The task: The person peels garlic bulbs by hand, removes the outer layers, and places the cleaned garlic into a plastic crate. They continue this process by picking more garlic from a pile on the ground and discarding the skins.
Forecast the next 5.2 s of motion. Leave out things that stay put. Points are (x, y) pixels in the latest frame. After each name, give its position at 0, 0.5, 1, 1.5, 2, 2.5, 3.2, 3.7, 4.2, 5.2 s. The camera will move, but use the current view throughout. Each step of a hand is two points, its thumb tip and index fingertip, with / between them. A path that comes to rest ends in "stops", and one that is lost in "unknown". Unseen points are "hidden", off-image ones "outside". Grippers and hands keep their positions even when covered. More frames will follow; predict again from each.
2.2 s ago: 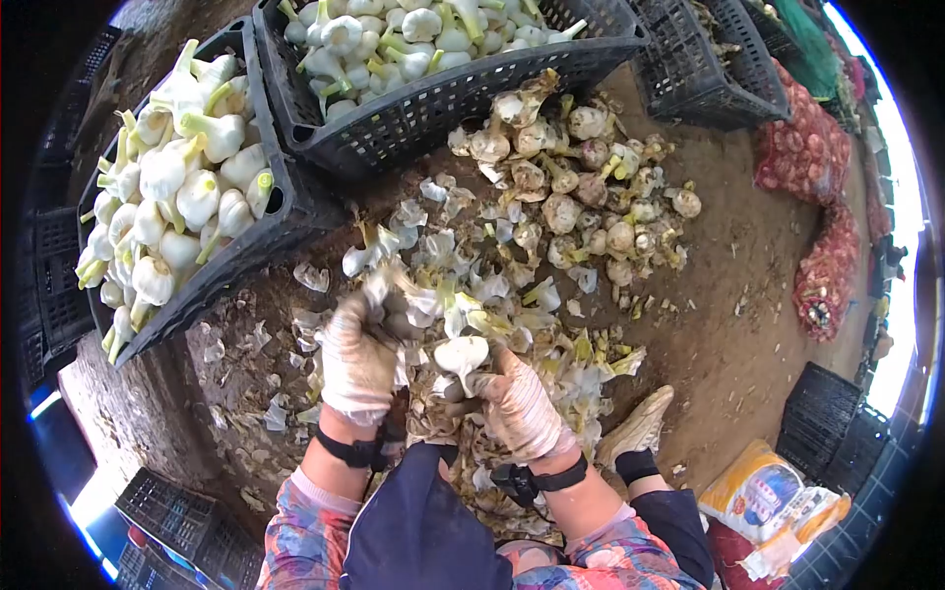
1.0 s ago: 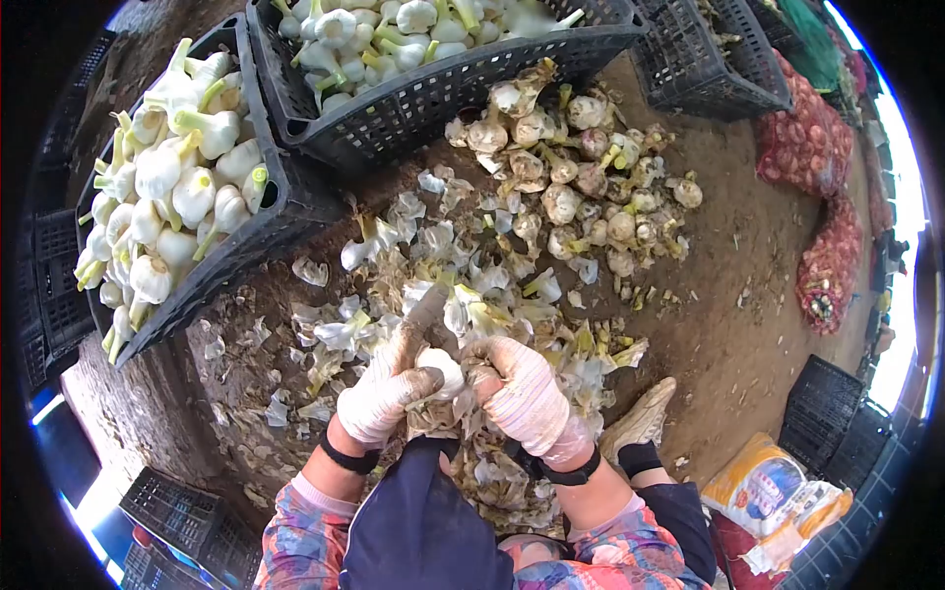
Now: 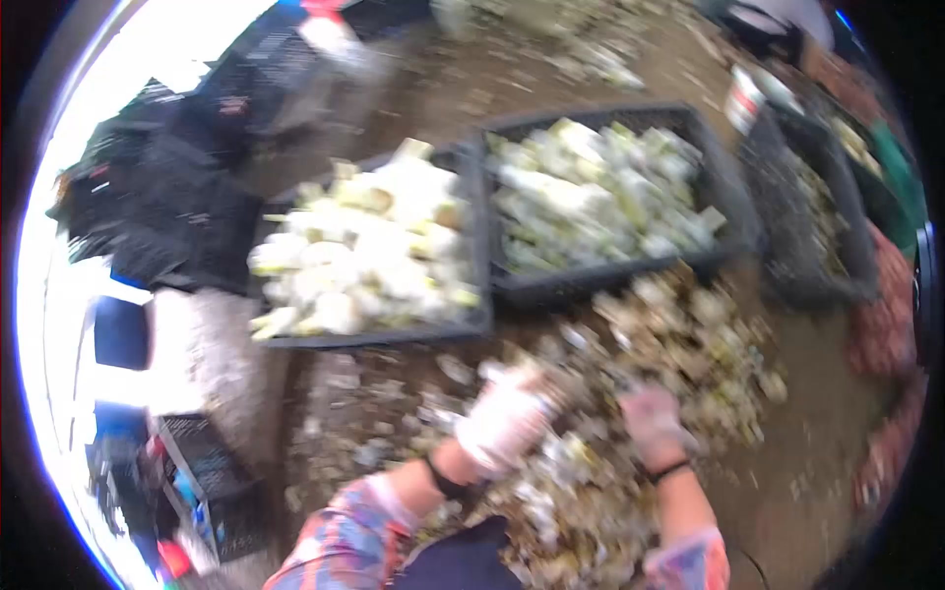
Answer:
garlic bulb: hidden (630, 447) outside hidden outside outside outside outside outside outside
left hand: (563, 399)/(571, 386) (625, 472)/(630, 401) outside outside outside outside outside outside outside outside
right hand: (628, 406)/(628, 406) (639, 454)/(621, 451) outside unknown

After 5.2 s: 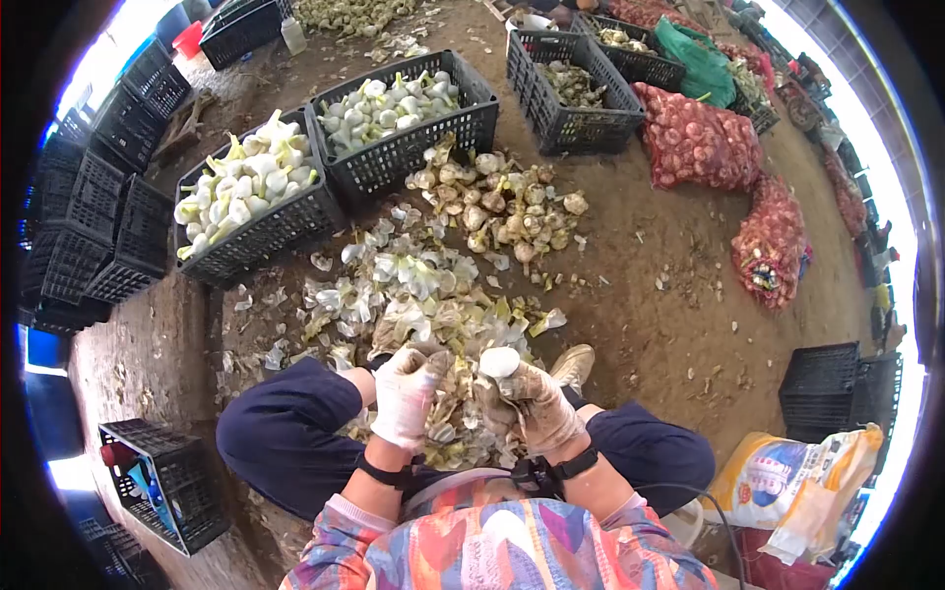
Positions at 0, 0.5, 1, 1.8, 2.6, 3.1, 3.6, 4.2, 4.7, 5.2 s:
garlic bulb: (499, 363) (466, 362) (390, 106) hidden hidden hidden hidden hidden hidden hidden
garlic bulb: hidden hidden hidden (481, 302) (474, 367) (479, 371) (481, 409) (490, 378) (492, 379) (484, 378)
left hand: (448, 359)/(448, 347) (458, 357)/(463, 347) (367, 161)/(391, 162) (497, 304)/(493, 285) (476, 377)/(468, 332) (493, 389)/(472, 353) (491, 430)/(477, 376) (474, 399)/(476, 374) (450, 370)/(456, 362) (457, 385)/(461, 356)
right hand: (509, 385)/(483, 362) (484, 369)/(478, 354) (539, 255)/(548, 232) (502, 307)/(498, 278) (497, 381)/(480, 356) (488, 378)/(482, 354) (485, 345)/(486, 333) (506, 409)/(496, 360) (515, 395)/(507, 353) (520, 384)/(495, 348)

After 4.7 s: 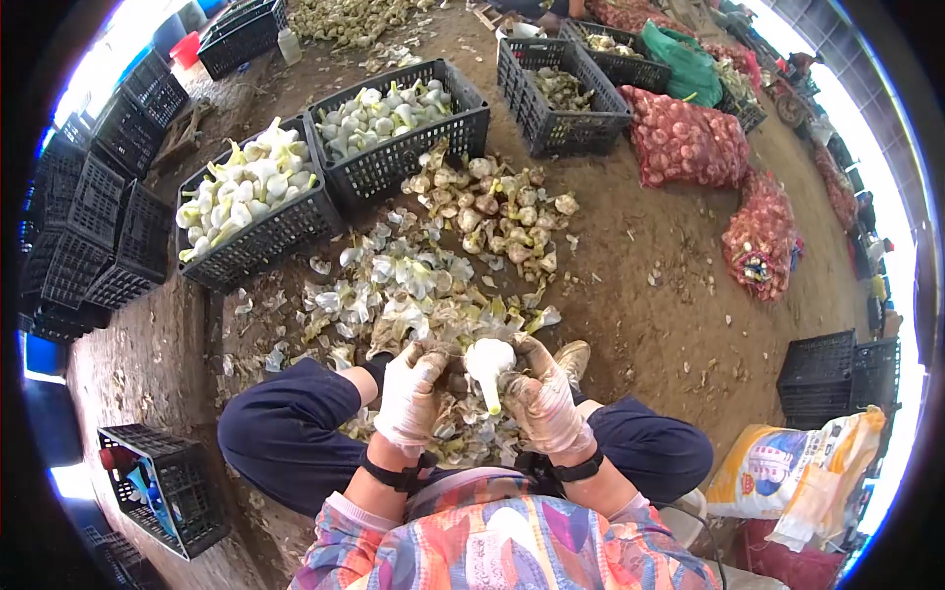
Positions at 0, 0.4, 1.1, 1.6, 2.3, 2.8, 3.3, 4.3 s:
garlic bulb: hidden hidden (470, 366) (467, 369) (472, 391) (478, 355) (477, 354) hidden
left hand: (448, 355)/(454, 348) (456, 370)/(458, 342) (488, 395)/(466, 338) (442, 360)/(470, 342) (476, 423)/(476, 351) (458, 369)/(454, 351) (455, 358)/(451, 339) (418, 334)/(423, 328)
right hand: (512, 375)/(503, 338) (516, 363)/(491, 333) (486, 365)/(479, 347) (489, 375)/(482, 359) (496, 366)/(495, 346) (492, 380)/(491, 344) (494, 370)/(479, 349) (415, 267)/(409, 252)

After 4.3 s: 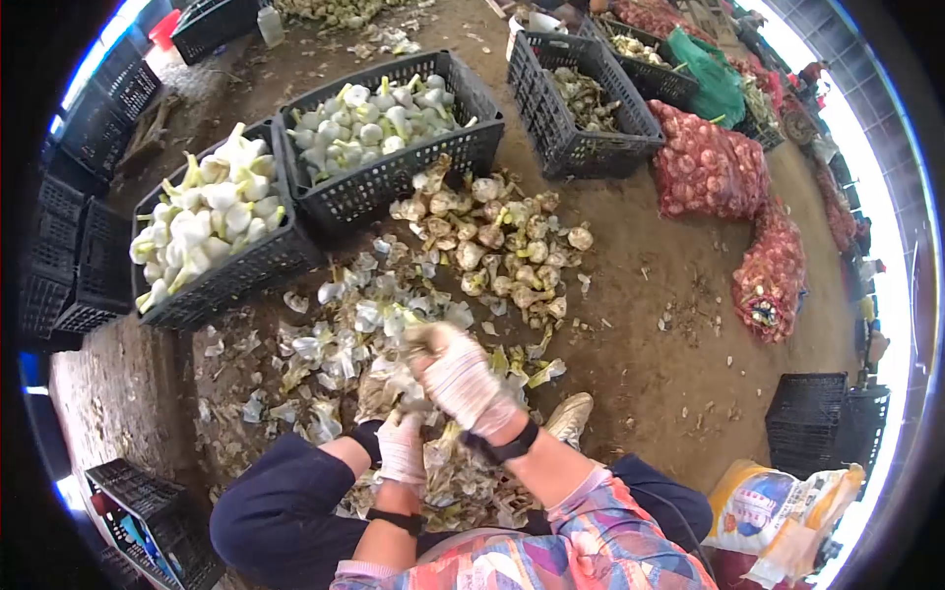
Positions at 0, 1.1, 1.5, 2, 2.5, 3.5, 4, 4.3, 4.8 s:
garlic bulb: hidden (472, 433) (464, 455) (472, 457) (479, 486) (480, 441) (417, 305) (340, 140) hidden
left hand: (414, 409)/(419, 401) (486, 461)/(463, 408) (496, 511)/(453, 439) (499, 509)/(475, 455) (501, 552)/(488, 475) (352, 428)/(385, 435) (417, 401)/(426, 404) (437, 397)/(444, 398) (465, 400)/(439, 362)
right hand: (414, 360)/(406, 338) (490, 461)/(479, 421) (499, 499)/(480, 473) (517, 492)/(510, 476) (518, 447)/(517, 415) (493, 472)/(482, 427) (458, 345)/(443, 303) (491, 293)/(496, 272) (477, 361)/(461, 349)

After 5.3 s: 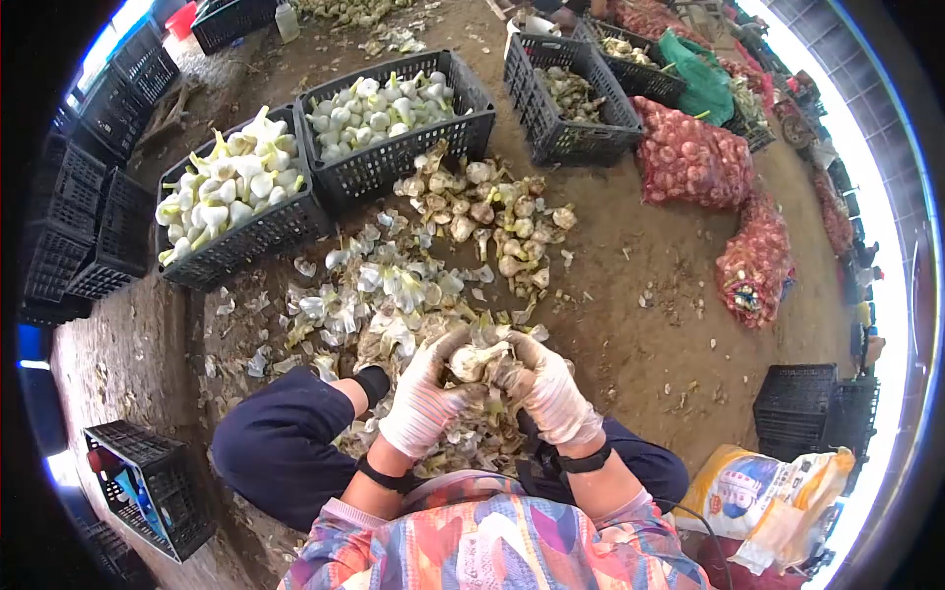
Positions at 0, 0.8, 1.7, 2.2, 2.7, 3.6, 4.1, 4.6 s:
garlic bulb: (470, 363) (481, 399) (478, 392) (499, 378) (475, 373) (364, 136) hidden hidden
garlic bulb: hidden hidden hidden hidden hidden (532, 281) (486, 282) (490, 280)
left hand: (487, 388)/(464, 330) (498, 414)/(476, 364) (490, 444)/(488, 376) (480, 395)/(484, 373) (449, 354)/(456, 351) (335, 139)/(382, 141) (498, 274)/(481, 251) (495, 287)/(498, 234)
right hand: (497, 363)/(490, 337) (509, 404)/(499, 396) (499, 373)/(498, 348) (505, 398)/(503, 360) (493, 378)/(477, 352) (537, 282)/(547, 264) (502, 268)/(485, 268) (511, 245)/(498, 249)

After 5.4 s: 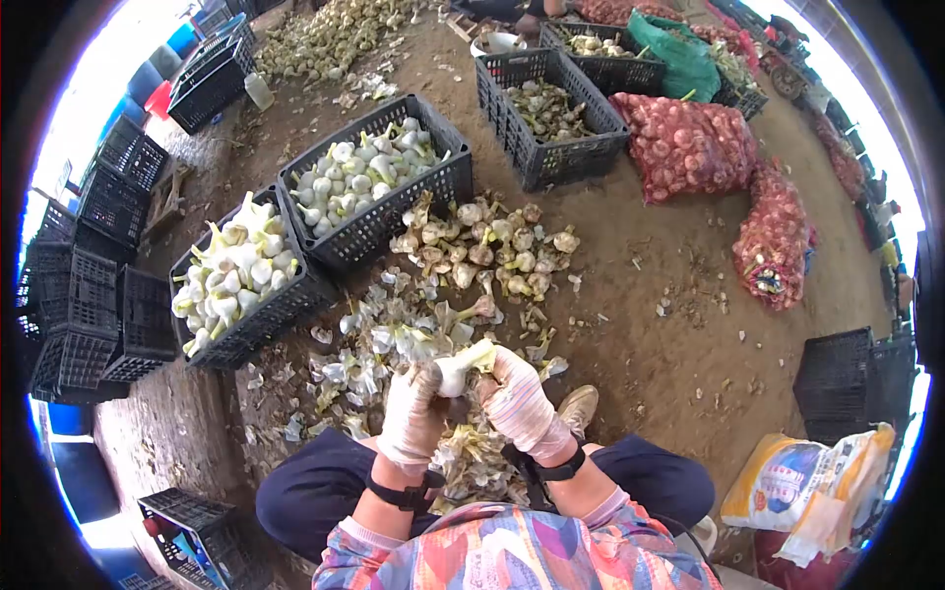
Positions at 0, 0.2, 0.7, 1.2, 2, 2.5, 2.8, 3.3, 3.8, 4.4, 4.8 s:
garlic bulb: (450, 376) (441, 389) (441, 406) (465, 449) (475, 394) (337, 190) hidden hidden hidden hidden hidden
purplish garlic bulb: (484, 307) (484, 307) (484, 307) (484, 307) (484, 307) (484, 310) (483, 312) (438, 368) (455, 412) (442, 430) (425, 446)
left hand: (429, 365)/(455, 365) (409, 373)/(450, 386) (446, 434)/(422, 395) (461, 495)/(466, 446) (408, 386)/(420, 380) (439, 377)/(447, 377) (451, 382)/(450, 374) (447, 374)/(426, 343) (464, 435)/(435, 390) (415, 450)/(435, 421) (400, 467)/(434, 427)
right hand: (478, 379)/(462, 363) (482, 391)/(469, 385) (457, 433)/(451, 411) (499, 402)/(508, 370) (479, 422)/(467, 395) (460, 307)/(460, 285) (485, 310)/(486, 298) (448, 356)/(442, 350) (451, 425)/(442, 407) (476, 451)/(459, 432) (476, 481)/(458, 452)

